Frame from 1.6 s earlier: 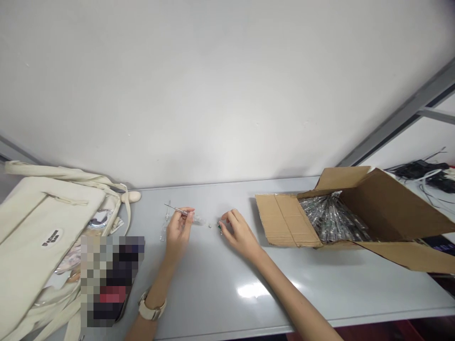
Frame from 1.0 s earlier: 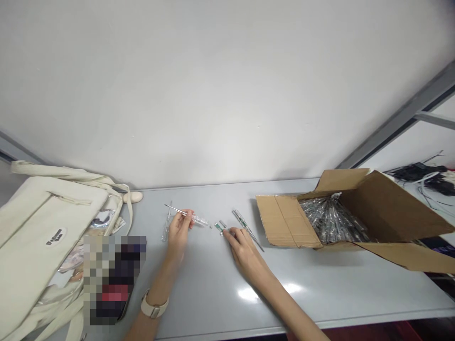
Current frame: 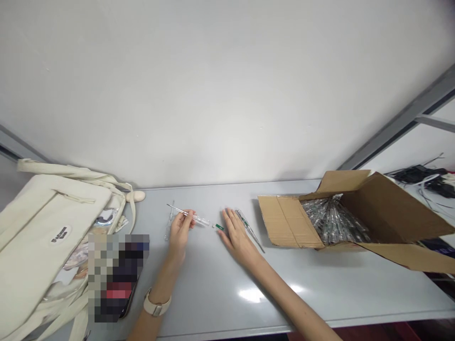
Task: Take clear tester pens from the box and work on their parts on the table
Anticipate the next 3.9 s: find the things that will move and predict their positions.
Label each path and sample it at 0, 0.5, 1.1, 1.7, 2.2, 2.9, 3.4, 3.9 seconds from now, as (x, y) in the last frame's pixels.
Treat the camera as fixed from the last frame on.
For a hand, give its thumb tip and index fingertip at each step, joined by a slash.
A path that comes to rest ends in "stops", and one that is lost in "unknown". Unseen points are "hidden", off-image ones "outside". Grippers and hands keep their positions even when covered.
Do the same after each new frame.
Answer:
clear tester pen body: (191, 215) (188, 216) (179, 213) (191, 215) (197, 218) (199, 221) stops
small green circuit board: (220, 227) (220, 227) hidden hidden (205, 222) stops
left hand: (194, 210)/(193, 212) (193, 210)/(193, 213) (181, 207)/(182, 208) (193, 228)/(200, 217) (193, 229)/(204, 216) (191, 219)/(194, 218) (203, 226)/(206, 223) (198, 224)/(202, 222)
right hand: (220, 232)/(222, 211) (225, 225)/(224, 209) (212, 229)/(200, 218) (199, 224)/(194, 213) (212, 224)/(206, 217) (209, 224)/(208, 212) (213, 226)/(211, 219) (211, 224)/(207, 223)

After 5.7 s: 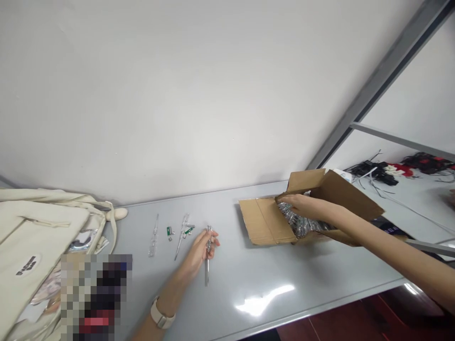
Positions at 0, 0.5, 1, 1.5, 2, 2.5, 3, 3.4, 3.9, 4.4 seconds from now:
clear tester pen: (208, 253) (197, 241) (198, 244) (196, 258) (200, 255) stops
clear tester pen: hidden hidden hidden (221, 226) (235, 221) (234, 220) (238, 227) (229, 222) stops
left hand: (214, 228)/(217, 235) (198, 219)/(203, 221) (201, 222)/(206, 223) (212, 241)/(210, 253) (211, 239)/(210, 255) (210, 238)/(212, 252) (211, 240)/(212, 255) stops
right hand: (308, 179)/(298, 188) (290, 200)/(284, 204) unknown

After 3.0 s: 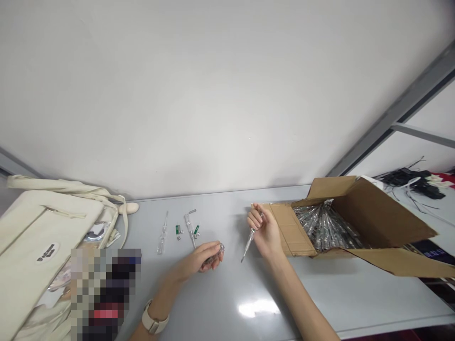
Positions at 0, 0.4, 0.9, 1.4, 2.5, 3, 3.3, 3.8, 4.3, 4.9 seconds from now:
clear tester pen: (251, 235) (241, 227) (241, 229) (241, 229) (242, 230) (242, 229) (241, 228) (239, 221) stops
right hand: (258, 204)/(258, 208) (255, 201)/(258, 212) (254, 201)/(257, 213) (252, 203)/(257, 214) (256, 203)/(260, 217) (258, 199)/(260, 217) (256, 197)/(257, 214) (240, 200)/(244, 203) (243, 198)/(243, 205) (239, 205)/(241, 203)

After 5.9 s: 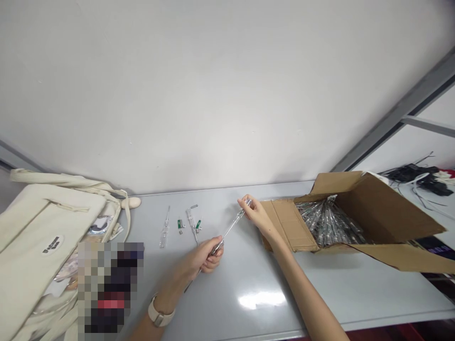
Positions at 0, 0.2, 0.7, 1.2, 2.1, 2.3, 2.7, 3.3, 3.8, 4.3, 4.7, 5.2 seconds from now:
clear tester pen: (207, 260) (207, 260) (209, 258) (210, 253) (210, 245) (210, 245) (210, 247) (209, 243) stops
clear tester pen: (238, 217) (235, 218) (242, 237) (242, 233) (243, 224) (243, 224) (243, 224) (243, 225) (242, 228) (243, 211) stops
left hand: (223, 237)/(216, 256) (223, 238)/(215, 255) (224, 240)/(220, 256) (227, 243)/(223, 255) (227, 242)/(227, 245) (228, 243)/(227, 246) (228, 244)/(228, 248) (225, 238)/(224, 243) (223, 237)/(223, 243) (223, 238)/(226, 237) stops
right hand: (238, 199)/(243, 206) (238, 203)/(241, 206) (235, 215)/(239, 221) (237, 210)/(236, 210) (230, 239)/(229, 238) (230, 241)/(230, 238) (230, 242)/(231, 241) (238, 225)/(239, 223) (237, 211)/(241, 217) (248, 196)/(249, 203) stops

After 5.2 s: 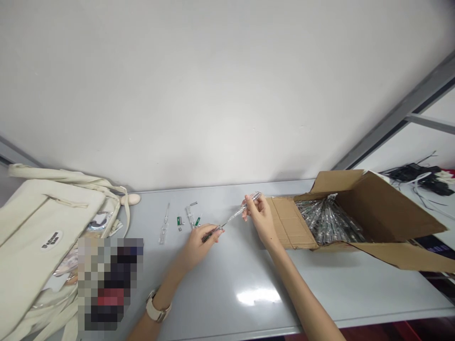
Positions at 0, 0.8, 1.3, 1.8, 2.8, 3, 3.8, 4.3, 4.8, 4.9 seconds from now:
clear tester pen: (205, 238) (205, 238) (205, 237) (206, 237) (209, 241) (210, 242) (211, 239) (212, 239) (203, 223) (205, 221)
right hand: (246, 196)/(250, 203) (246, 196)/(250, 204) (245, 197)/(253, 204) (249, 197)/(250, 203) (238, 214)/(240, 207) (239, 211)/(242, 201) (227, 219)/(229, 225) (231, 216)/(236, 226) (233, 218)/(230, 220) (234, 219)/(230, 221)

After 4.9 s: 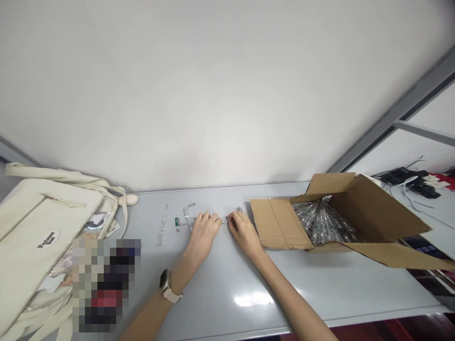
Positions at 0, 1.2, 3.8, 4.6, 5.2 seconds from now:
clear tester pen: (203, 222) (195, 221) (212, 222) stops
clear tester pen: (240, 211) (240, 211) (240, 211) (244, 239) (204, 265)
clear tester pen: hidden hidden hidden (285, 217) (237, 200)
left hand: (212, 224)/(221, 227) (207, 220)/(216, 217) unknown
right hand: (232, 220)/(228, 222) (229, 222)/(225, 220) (309, 217)/(317, 214) (282, 218)/(279, 214) (236, 204)/(236, 203)

